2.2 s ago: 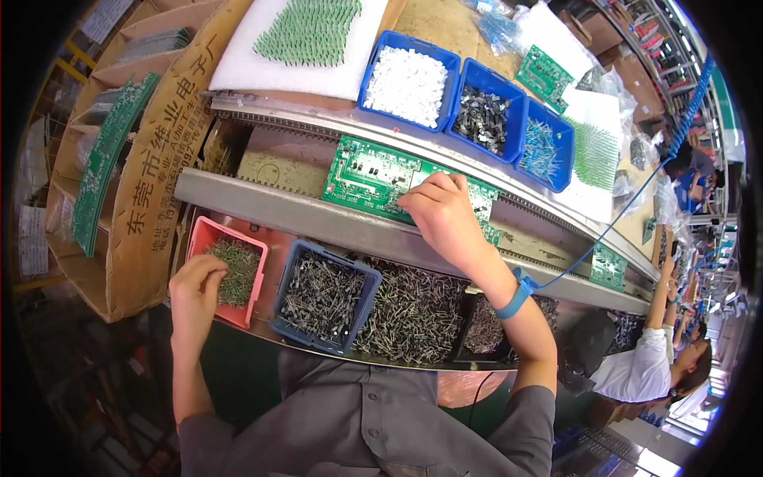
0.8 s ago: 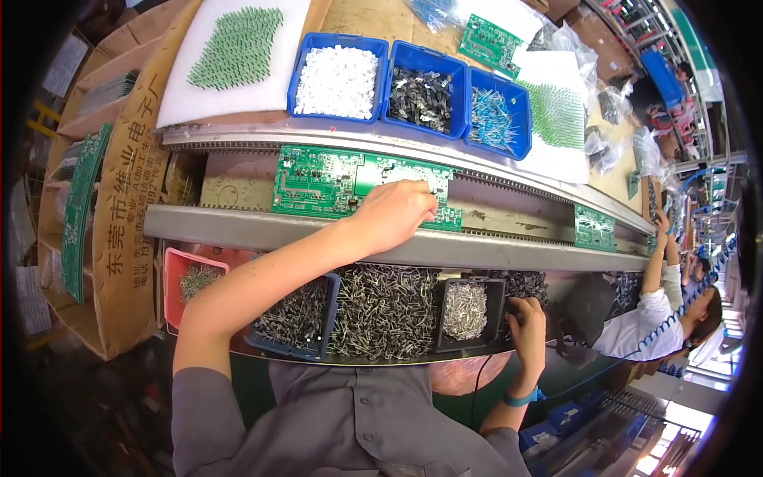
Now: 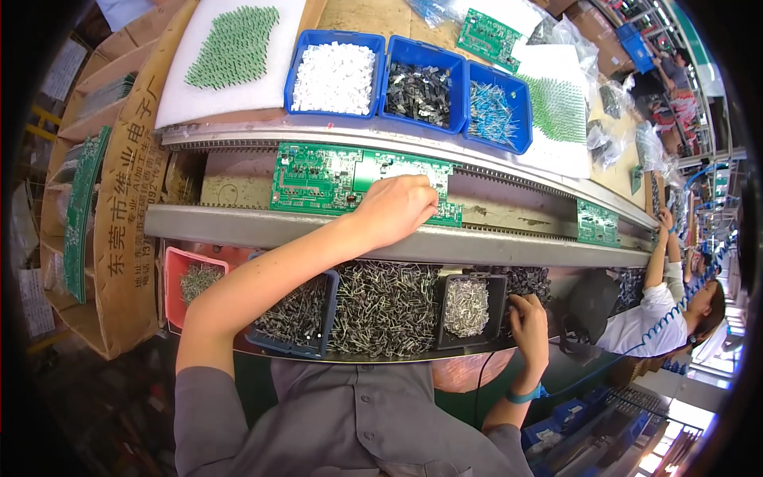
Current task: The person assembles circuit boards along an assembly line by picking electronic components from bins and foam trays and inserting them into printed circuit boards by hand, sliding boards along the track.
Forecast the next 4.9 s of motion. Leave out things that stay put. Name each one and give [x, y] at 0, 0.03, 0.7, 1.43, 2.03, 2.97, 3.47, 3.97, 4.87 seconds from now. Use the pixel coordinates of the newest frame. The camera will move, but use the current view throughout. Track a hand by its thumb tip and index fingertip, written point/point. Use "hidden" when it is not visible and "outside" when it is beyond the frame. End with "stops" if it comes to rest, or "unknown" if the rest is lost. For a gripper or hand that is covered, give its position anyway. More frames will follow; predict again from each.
long green circuit board: [365, 182] [365, 182] [365, 182] [365, 182] [365, 182] [365, 182] [365, 182] [365, 182] [389, 180]
left hand: [433, 211]/[426, 208] [433, 211]/[427, 207] [433, 211]/[426, 209] [426, 214]/[426, 210] [331, 243]/[338, 220] [303, 250]/[306, 218] [307, 252]/[305, 219] [308, 250]/[307, 217] [143, 243]/[126, 210]
right hand: [512, 308]/[511, 297] [512, 308]/[511, 297] [512, 304]/[512, 298] [509, 306]/[512, 299] [510, 267]/[510, 258] [457, 211]/[454, 203] [458, 212]/[452, 207] [454, 213]/[450, 207] [318, 207]/[297, 195]

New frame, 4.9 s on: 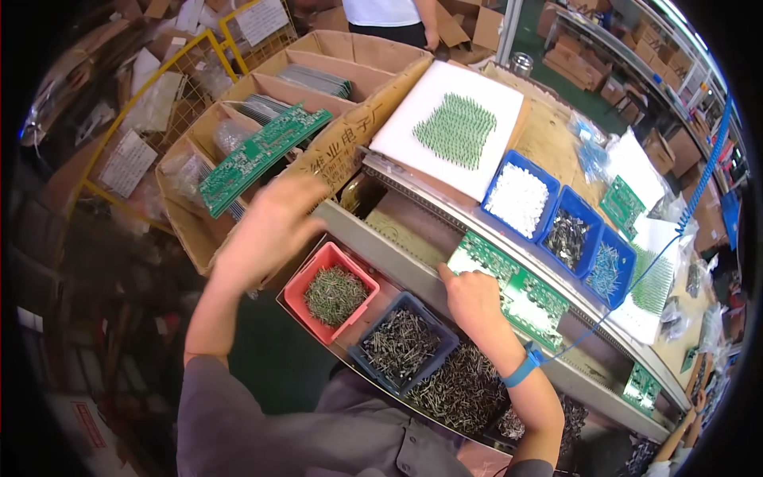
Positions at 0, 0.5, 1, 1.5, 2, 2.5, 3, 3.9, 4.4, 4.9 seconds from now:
long green circuit board: [513, 290] [587, 344] [617, 360] [642, 382] stops
long green circuit board: [260, 155] [265, 151] [363, 165] [495, 281] stops
left hand: [319, 224]/[321, 191] [256, 175]/[243, 138] [311, 216]/[320, 149] [465, 303]/[500, 268] [467, 305]/[494, 280] unknown
right hand: [455, 285]/[443, 267] [549, 352]/[541, 335] [586, 375]/[583, 360] [613, 392]/[612, 383] [613, 357]/[614, 350] [631, 301]/[631, 298] [630, 301]/[629, 299] [563, 333]/[564, 331] [555, 335]/[556, 334] [551, 335]/[552, 334]

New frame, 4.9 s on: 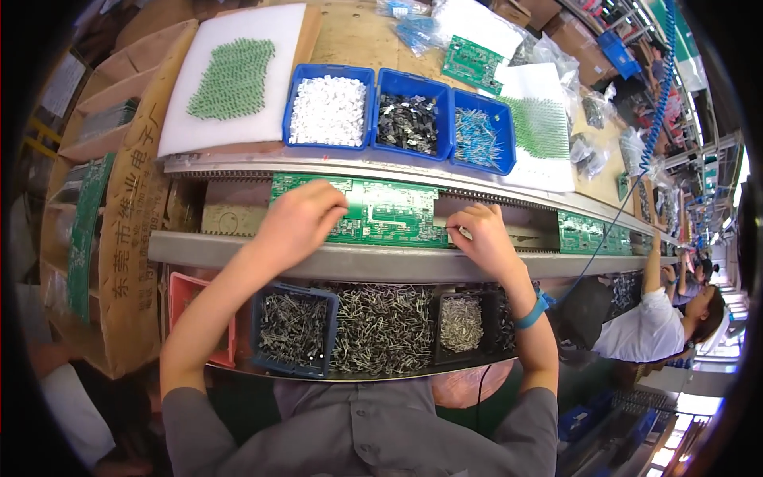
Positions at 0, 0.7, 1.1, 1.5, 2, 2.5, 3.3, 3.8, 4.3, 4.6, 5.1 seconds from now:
left hand: [339, 210]/[336, 205] [352, 221]/[350, 216] [359, 223]/[354, 218] [346, 135]/[346, 127] [339, 113]/[338, 109] [291, 178]/[293, 173] [278, 188]/[283, 182] [281, 190]/[284, 185] [293, 211]/[297, 194] [342, 264]/[343, 237] [343, 268]/[341, 240]
right hand: [452, 231]/[452, 229] [453, 230]/[453, 229] [452, 229]/[452, 228] [454, 231]/[452, 229] [450, 219]/[450, 211] [351, 126]/[350, 122] [350, 115]/[345, 109] [381, 149]/[374, 142] [385, 196]/[378, 193] [382, 195]/[375, 192] [394, 160]/[390, 157]

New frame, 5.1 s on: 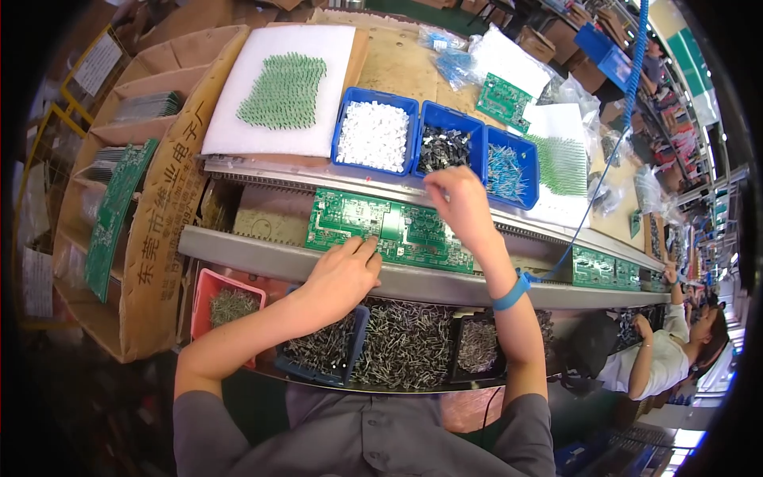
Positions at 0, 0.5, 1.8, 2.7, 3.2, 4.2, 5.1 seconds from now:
left hand: [372, 284]/[374, 258] [375, 284]/[375, 257] [332, 206]/[332, 199] [317, 196]/[320, 190] [319, 197]/[322, 191] [321, 199]/[325, 194] [373, 281]/[380, 254]
right hand: [430, 188]/[427, 185] [439, 156]/[438, 153] [441, 171]/[439, 163] [447, 174]/[446, 167] [450, 173]/[450, 164] [429, 239]/[425, 234] [419, 215]/[417, 208]

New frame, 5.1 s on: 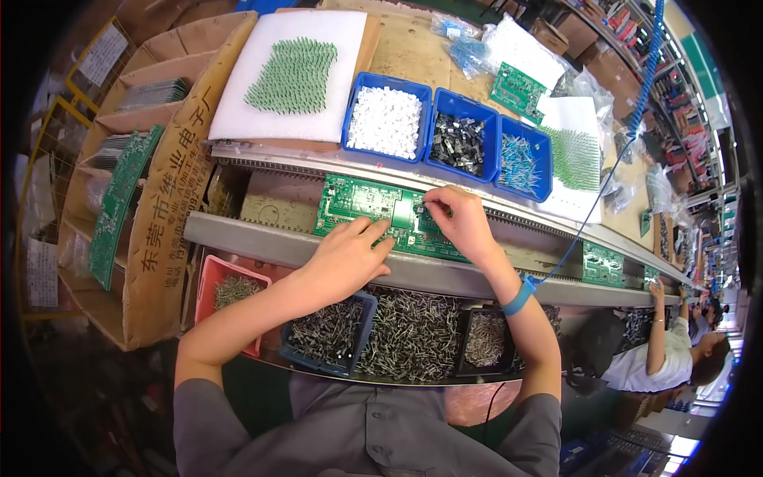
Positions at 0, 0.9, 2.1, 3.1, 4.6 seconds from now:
left hand: [381, 271]/[388, 243] [379, 271]/[387, 241] [412, 282]/[413, 277] [338, 173]/[339, 166] [340, 177]/[341, 171]
right hand: [429, 204]/[427, 197] [464, 185]/[462, 180] [435, 275]/[435, 264] [522, 165]/[520, 162] [526, 199]/[528, 187]

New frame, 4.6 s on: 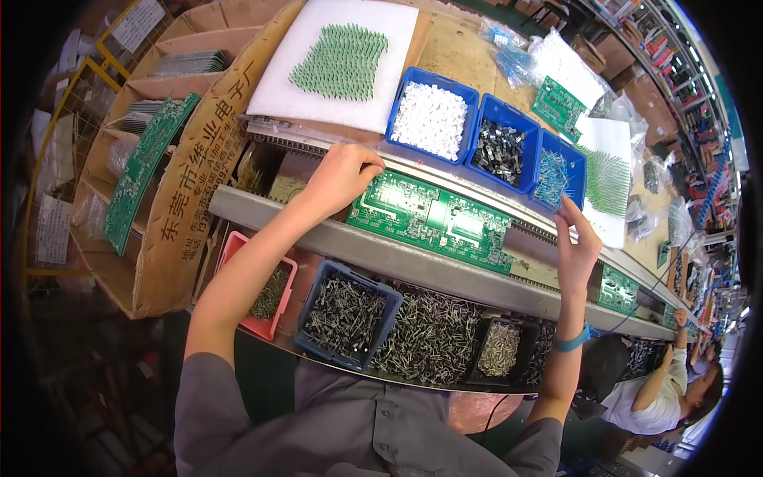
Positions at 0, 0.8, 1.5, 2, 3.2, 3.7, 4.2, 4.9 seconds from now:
small green circuit board: [559, 110] [559, 110] [559, 110] [559, 110] [559, 110] [559, 110] [554, 118] [563, 78]
left hand: [377, 169]/[378, 163] [374, 171]/[373, 169] [409, 268]/[413, 233] [405, 268]/[413, 234] [397, 266]/[407, 232] [393, 275]/[403, 238] [396, 285]/[403, 247] [394, 297]/[410, 263]
right hand: [557, 215]/[561, 203] [477, 205]/[477, 196] [468, 205]/[466, 198] [465, 205]/[463, 202] [548, 207]/[547, 193] [585, 142]/[586, 141] [569, 115]/[575, 117] [587, 82]/[587, 80]

